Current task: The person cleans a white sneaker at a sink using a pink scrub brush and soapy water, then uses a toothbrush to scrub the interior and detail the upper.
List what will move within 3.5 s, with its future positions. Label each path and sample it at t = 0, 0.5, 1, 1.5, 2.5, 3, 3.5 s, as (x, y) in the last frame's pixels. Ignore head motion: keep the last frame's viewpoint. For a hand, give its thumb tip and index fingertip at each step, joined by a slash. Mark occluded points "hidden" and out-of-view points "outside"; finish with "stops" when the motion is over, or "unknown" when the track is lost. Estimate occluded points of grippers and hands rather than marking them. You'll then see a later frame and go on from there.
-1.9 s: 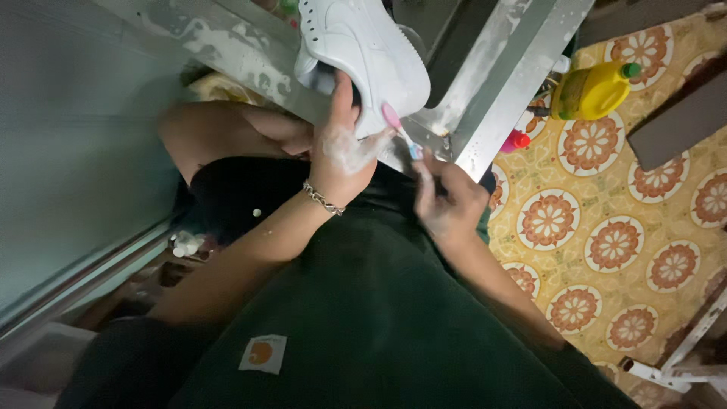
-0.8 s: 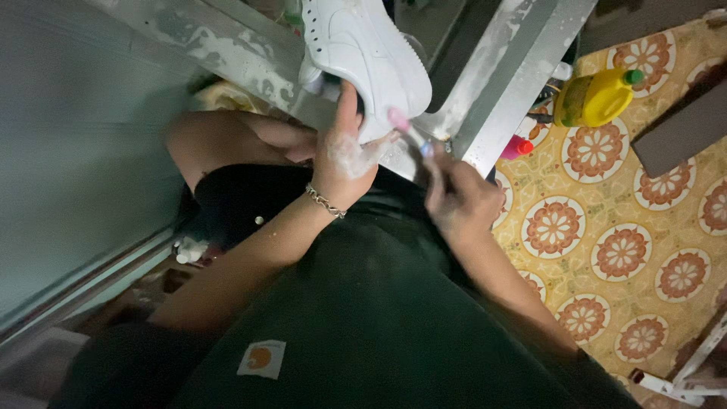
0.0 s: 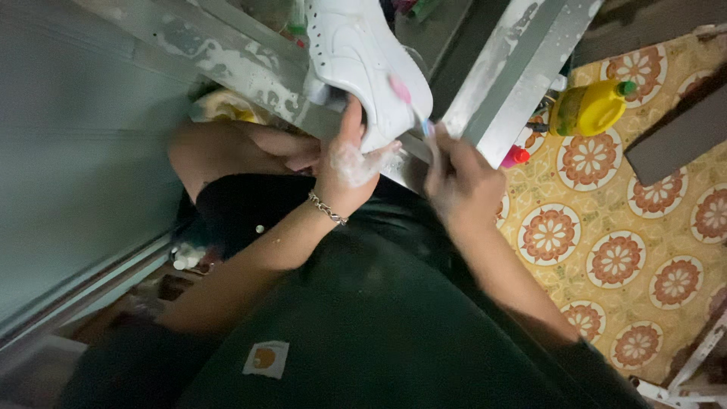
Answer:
white sneaker: (366, 62) (370, 56) (415, 72) (426, 73) (389, 56) (364, 84) (281, 72)
pink and blue toothbrush: (423, 120) (442, 124) (477, 117) (475, 134) hidden hidden (369, 28)
left hand: (401, 137)/(352, 78) (372, 129)/(375, 57) (347, 77)/(389, 43) (343, 66)/(401, 38) (456, 212)/(436, 100) (300, 94)/(303, 62) (178, 90)/(234, 48)
right hand: (429, 137)/(430, 141) (448, 148)/(451, 150) (471, 137)/(472, 155) (485, 145)/(484, 158) (460, 87)/(433, 104) (430, 99)/(404, 111) (384, 84)/(364, 93)

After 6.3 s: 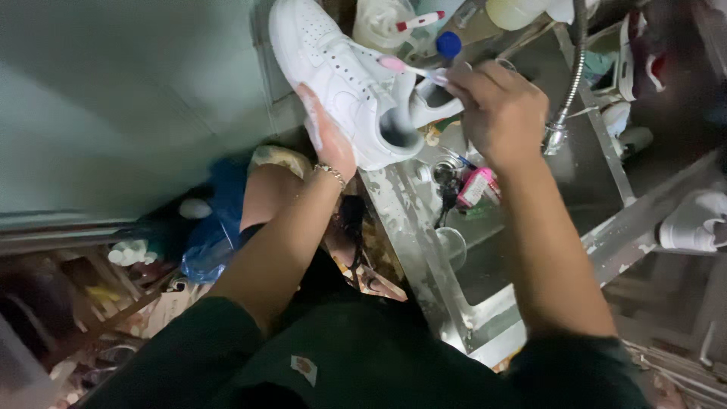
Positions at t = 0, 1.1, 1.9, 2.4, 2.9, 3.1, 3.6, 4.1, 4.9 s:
white sneaker: (344, 82) (345, 85) (339, 87) (341, 86) (340, 85) (326, 88) (325, 80) stops
pink and blue toothbrush: (434, 76) (452, 77) (439, 99) (431, 128) (426, 129) (458, 69) (419, 33) (432, 101) (455, 141)
left hand: (302, 101)/(317, 84) (314, 104)/(320, 98) (313, 104)/(303, 89) (310, 122)/(302, 97) (301, 117)/(309, 98) (300, 116)/(305, 109) (309, 112)/(302, 106) (316, 123)/(294, 114) (317, 120)/(299, 110)
right hand: (454, 77)/(450, 72) (464, 86)/(464, 79) (464, 98)/(459, 102) (464, 133)/(445, 127) (464, 144)/(473, 154) (474, 84)/(478, 89) (440, 55)/(440, 47) (456, 100)/(449, 97) (478, 154)/(474, 151)

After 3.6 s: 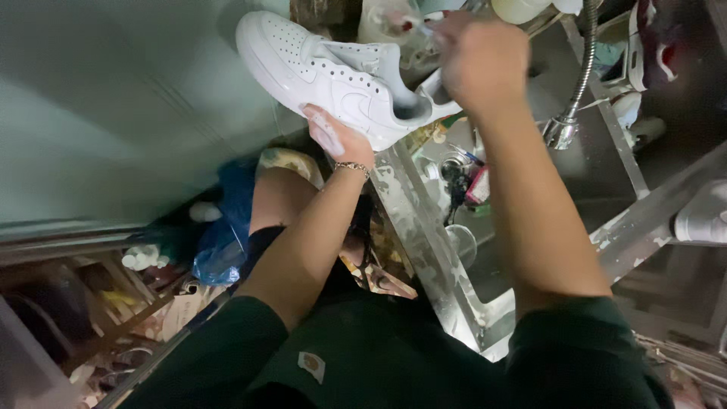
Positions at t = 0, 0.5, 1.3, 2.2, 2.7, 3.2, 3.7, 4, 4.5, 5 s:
white sneaker: (332, 80) (331, 80) (332, 80) (307, 108) (335, 116) (321, 119) (334, 125) (340, 131) (339, 137) (353, 154)
pink and blue toothbrush: (427, 30) (442, 98) (466, 138) (408, 26) (424, 91) (421, 32) (461, 86) (450, 102) (441, 99) (455, 122)
left hand: (317, 112)/(310, 107) (323, 123)/(301, 115) (325, 120)/(307, 110) (269, 136)/(296, 105) (332, 147)/(299, 132) (322, 156)/(306, 132) (340, 152)/(340, 134) (349, 159)/(359, 147) (352, 178)/(358, 163) (359, 181)/(367, 167)
right hand: (449, 50)/(449, 43) (467, 97)/(460, 93) (490, 150)/(486, 148) (437, 49)/(430, 44) (440, 98)/(442, 97) (438, 51)/(433, 41) (472, 96)/(476, 97) (466, 112)/(466, 107) (474, 95)/(460, 92) (468, 128)/(472, 143)

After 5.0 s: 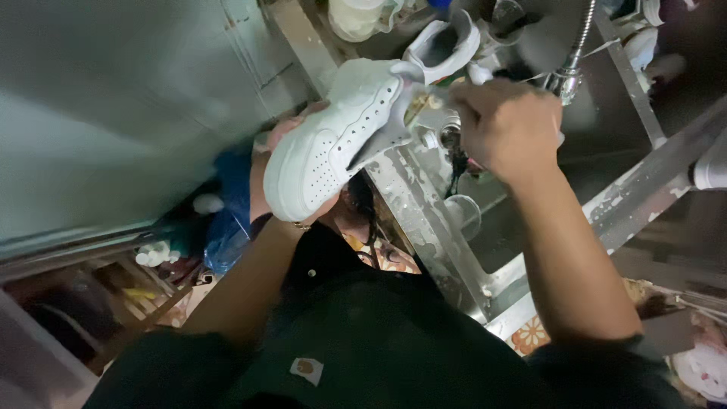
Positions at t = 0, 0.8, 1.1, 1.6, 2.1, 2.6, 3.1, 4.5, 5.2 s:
white sneaker: (338, 136) (315, 118) (314, 112) (310, 108) (316, 106) (304, 108) (276, 110) (285, 114) (279, 114)
pink and blue toothbrush: (438, 93) outside (422, 20) (410, 104) (408, 108) (442, 102) (371, 67) hidden hidden
clear plastic jug of soapy water: (358, 17) (358, 17) (358, 17) (358, 17) (358, 17) (358, 17) (358, 17) (415, 59) outside
left hand: (350, 164)/(354, 150) (310, 173)/(311, 168) (313, 175)/(314, 172) (338, 135)/(347, 129) (343, 131)/(350, 124) (344, 137)/(308, 107) (298, 158)/(281, 146) (299, 154)/(289, 126) (313, 162)/(296, 132)
right hand: (452, 99)/(459, 115) (417, 14)/(411, 9) (431, 30)/(435, 25) (424, 114)/(431, 124) (425, 115)/(428, 123) (444, 129)/(447, 118) (369, 101)/(367, 75) (446, 41)/(450, 57) outside/(415, 7)

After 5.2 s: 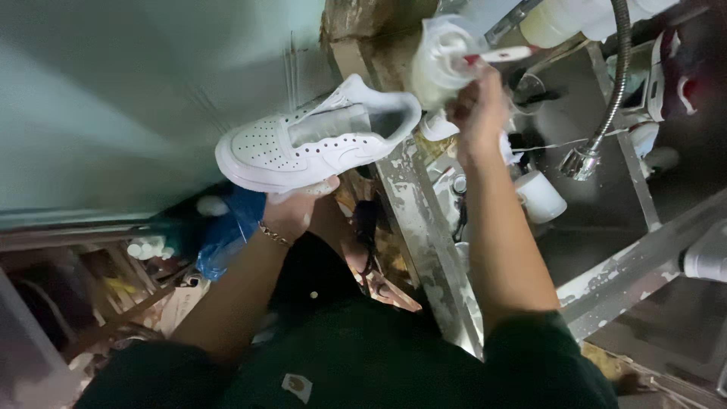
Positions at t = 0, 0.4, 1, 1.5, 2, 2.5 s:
white sneaker: (316, 136) (321, 139) (331, 157) (344, 171) (369, 180) (386, 183)
pink and blue toothbrush: hidden hidden (422, 194) (462, 179) (487, 202) (495, 205)
clear plastic jug of soapy water: (445, 59) (409, 47) (392, 71) stops
left hand: (338, 186)/(327, 155) (341, 186)/(329, 150) (345, 208)/(338, 170) (354, 207)/(346, 166) (375, 229)/(378, 189) (390, 233)/(383, 170)
right hand: (477, 65)/(462, 70) (437, 54)/(428, 53) (429, 195)/(431, 199) (461, 204)/(458, 201) (515, 217)/(498, 207) (524, 212)/(510, 201)

